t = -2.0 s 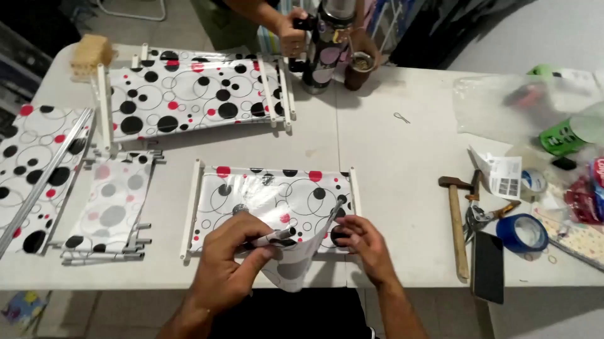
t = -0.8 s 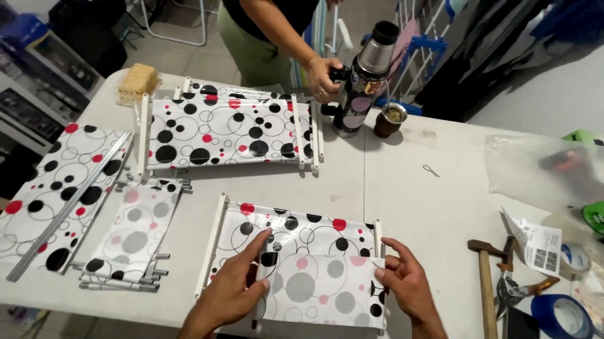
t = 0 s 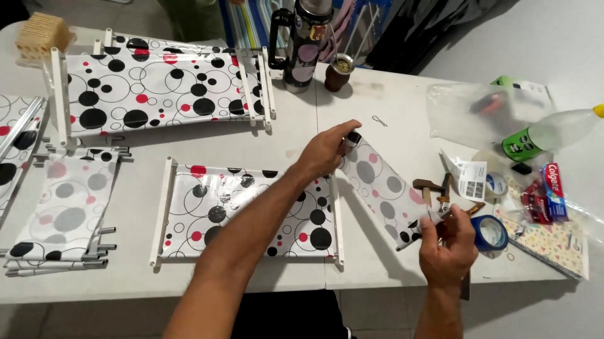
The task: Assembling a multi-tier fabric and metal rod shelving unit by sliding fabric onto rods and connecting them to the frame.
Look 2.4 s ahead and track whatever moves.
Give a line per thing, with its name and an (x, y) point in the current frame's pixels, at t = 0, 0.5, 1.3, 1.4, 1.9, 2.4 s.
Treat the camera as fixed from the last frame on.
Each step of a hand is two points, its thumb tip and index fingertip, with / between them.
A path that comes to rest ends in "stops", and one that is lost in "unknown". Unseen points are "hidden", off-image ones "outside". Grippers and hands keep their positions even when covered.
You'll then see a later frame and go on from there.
narrow dotted fabric side panel with metal rods: (382, 193) (380, 187) (354, 197) (352, 201) (351, 207) (346, 208)
left hand: (342, 148)/(358, 125) (340, 150)/(357, 126) (340, 255)/(345, 240) (341, 261)/(346, 242) (341, 266)/(341, 243) (344, 267)/(341, 243)
right hand: (425, 219)/(453, 207) (414, 213)/(440, 202) (377, 233)/(393, 211) (369, 237)/(381, 218) (366, 252)/(376, 238) (364, 253)/(370, 239)

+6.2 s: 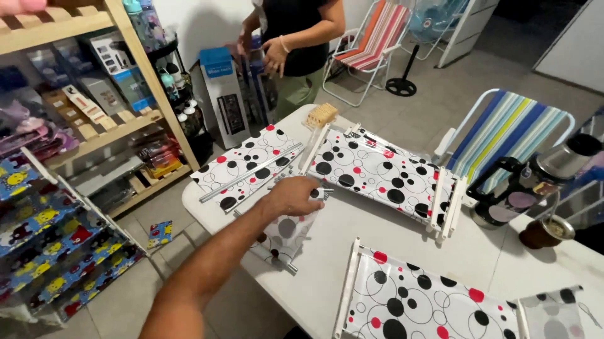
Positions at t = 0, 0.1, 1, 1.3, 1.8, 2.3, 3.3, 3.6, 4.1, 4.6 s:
narrow dotted fabric side panel with metal rods: (286, 231) (296, 231) (370, 278) (399, 296) outside outside outside outside (436, 338) (434, 337)
dotted fabric shelf with white end bars: (429, 306) (429, 306) (467, 335) (482, 331) stops
left hand: (322, 202)/(316, 191) (326, 200)/(325, 192) (385, 243)/(394, 240) (405, 269)/(418, 262) (454, 321)/(464, 310) (427, 338)/(430, 330) outside/(432, 304) (397, 296)/(416, 260) (408, 265)/(427, 251) (409, 268)/(424, 252)

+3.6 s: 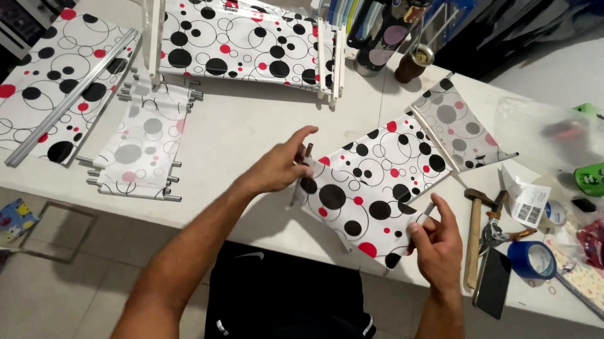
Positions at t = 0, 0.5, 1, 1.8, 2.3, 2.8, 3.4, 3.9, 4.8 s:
narrow dotted fabric side panel with metal rods: (357, 212) (352, 192) (351, 193) (350, 193) (351, 189) (349, 192) (346, 195) (338, 194) (339, 201)
left hand: (308, 173)/(317, 131) (312, 138)/(326, 117) (314, 141)/(324, 120) (314, 139)/(319, 123) (315, 136)/(324, 118) (313, 139)/(316, 126) (313, 144)/(314, 132) (314, 146)/(311, 136) (317, 150)/(315, 144)
right hand: (413, 223)/(432, 193) (389, 227)/(414, 214) (387, 227)/(410, 214) (383, 227)/(403, 216) (383, 228)/(405, 214) (381, 229)/(404, 217) (377, 231)/(397, 222) (374, 233)/(391, 223) (368, 236)/(385, 234)

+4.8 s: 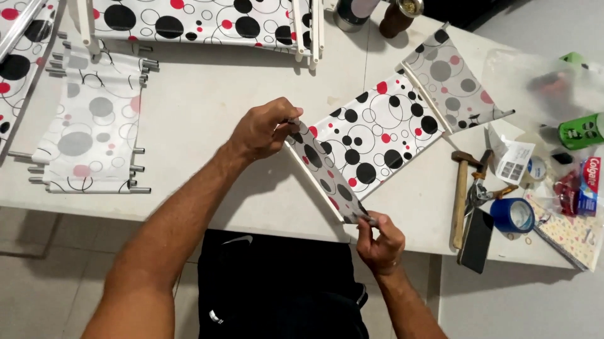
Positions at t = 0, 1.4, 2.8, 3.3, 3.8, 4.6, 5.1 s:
narrow dotted fabric side panel with metal rods: (326, 174) (238, 129) (230, 127) (230, 127) (230, 127) (230, 127) (236, 124)
dotted fabric shelf with white end bars: (193, 19) (193, 19) (193, 19) outside outside (399, 123) (321, 97)
left hand: (300, 127)/(297, 120) (251, 186)/(237, 163) (168, 36)/(171, 48) outside (193, 108)/(179, 71) (376, 243)/(378, 235) (212, 33)/(231, 27)
right hand: (362, 215)/(380, 214) (267, 234)/(271, 196) unknown

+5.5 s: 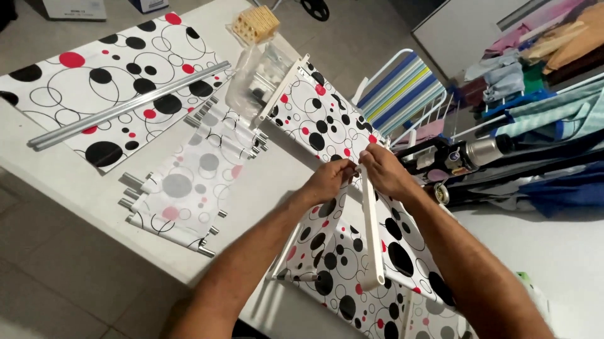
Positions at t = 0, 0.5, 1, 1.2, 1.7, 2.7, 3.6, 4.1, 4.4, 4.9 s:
narrow dotted fabric side panel with metal rods: (434, 322) (434, 322) (434, 322) (434, 322) (434, 322) (434, 322) (434, 322) outside outside (370, 302)
narrow dotted fabric side panel with metal rods: (314, 234) (317, 234) (324, 229) (331, 225) (329, 229) (325, 230) (327, 231) (301, 252) (301, 252) hidden
dotted fabric shelf with white end bars: (411, 250) (393, 257) (398, 285) (417, 264) (415, 261) (412, 260) (411, 277) (430, 291) (434, 295) (381, 265)
left hand: (351, 169)/(359, 176) (352, 171)/(360, 173) (335, 310)/(333, 272) (343, 305)/(330, 281) (343, 296)/(324, 282) (332, 284)/(309, 284) (320, 266)/(310, 264) outside outside (473, 304)/(457, 280)
right hand: (362, 151)/(362, 162) (363, 155)/(361, 164) (351, 215)/(348, 194) (329, 314)/(325, 276) (330, 296)/(328, 272) (324, 291)/(323, 270) (365, 311)/(369, 253) outside outside (450, 292)/(437, 278)

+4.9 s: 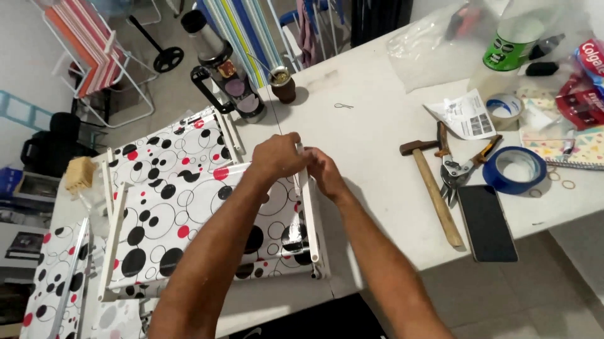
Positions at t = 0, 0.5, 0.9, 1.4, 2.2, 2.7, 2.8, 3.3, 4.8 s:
narrow dotted fabric side panel with metal rods: (304, 221) (311, 228) (311, 225) (310, 226) (328, 209) stops
dotted fabric shelf with white end bars: (208, 226) (217, 216) (220, 212) (219, 213) (245, 205) (237, 220) (236, 220) (234, 220) (223, 222)
left hand: (313, 152)/(299, 145) (303, 139)/(303, 146) (305, 139)/(305, 143) (305, 143)/(306, 149) (334, 247)/(328, 229) (332, 271)/(328, 245) (332, 270)/(328, 245) (328, 271)/(324, 245) (329, 272)/(326, 240)
right hand: (302, 161)/(298, 157) (303, 154)/(299, 164) (303, 154)/(300, 165) (301, 155)/(299, 166) (335, 211)/(331, 202) (326, 279)/(318, 262) (327, 277)/(319, 261) (325, 274)/(323, 264) (321, 264)/(323, 266)

